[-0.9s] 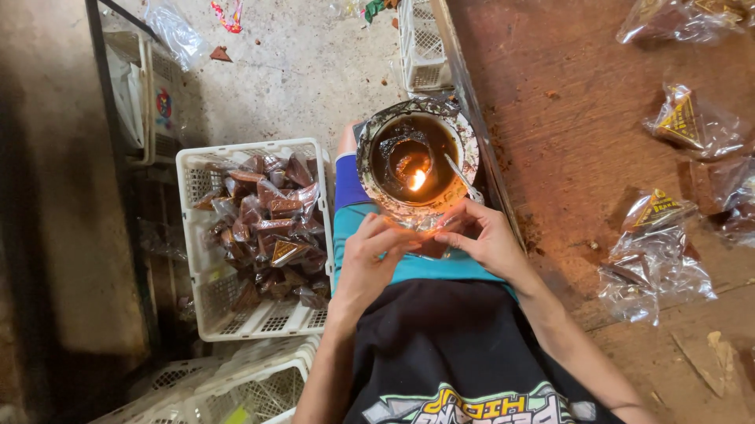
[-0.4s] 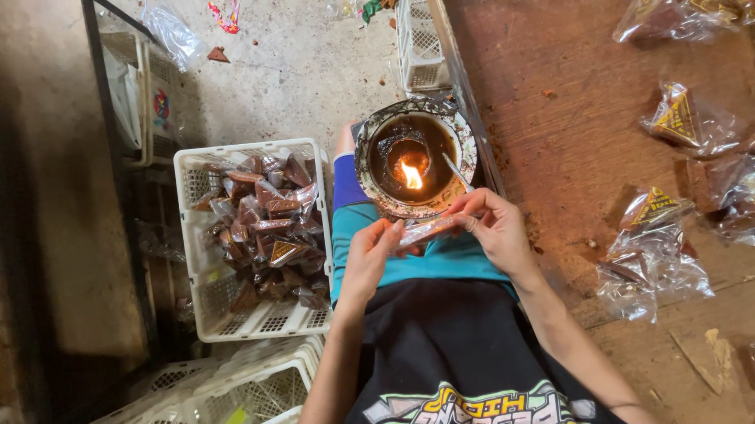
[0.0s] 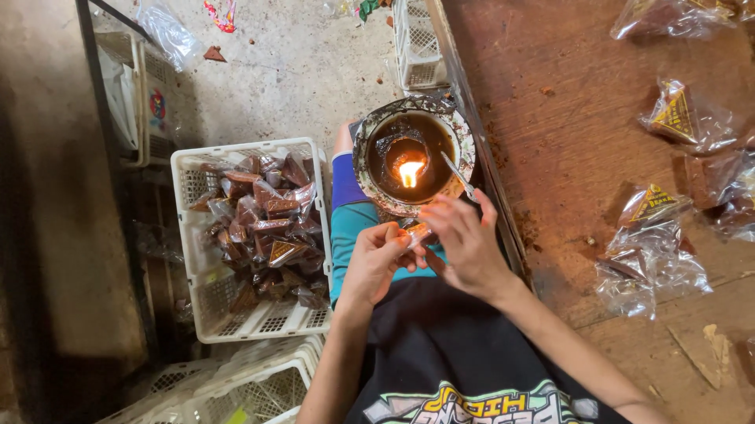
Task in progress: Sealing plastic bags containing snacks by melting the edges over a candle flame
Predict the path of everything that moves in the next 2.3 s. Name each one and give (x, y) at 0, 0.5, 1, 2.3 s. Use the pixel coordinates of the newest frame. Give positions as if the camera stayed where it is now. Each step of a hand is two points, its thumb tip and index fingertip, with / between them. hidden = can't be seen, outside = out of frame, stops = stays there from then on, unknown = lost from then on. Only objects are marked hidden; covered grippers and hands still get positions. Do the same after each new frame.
triangular brown snack in clear plastic bag: (418, 237) (422, 224) (418, 226) (256, 247)
left hand: (413, 237)/(388, 254) (363, 218)/(350, 235) (397, 216)/(395, 220) (315, 254)/(301, 249)
right hand: (419, 244)/(424, 215) (425, 233)/(425, 230) (429, 229)/(421, 236) (634, 129)/(660, 112)

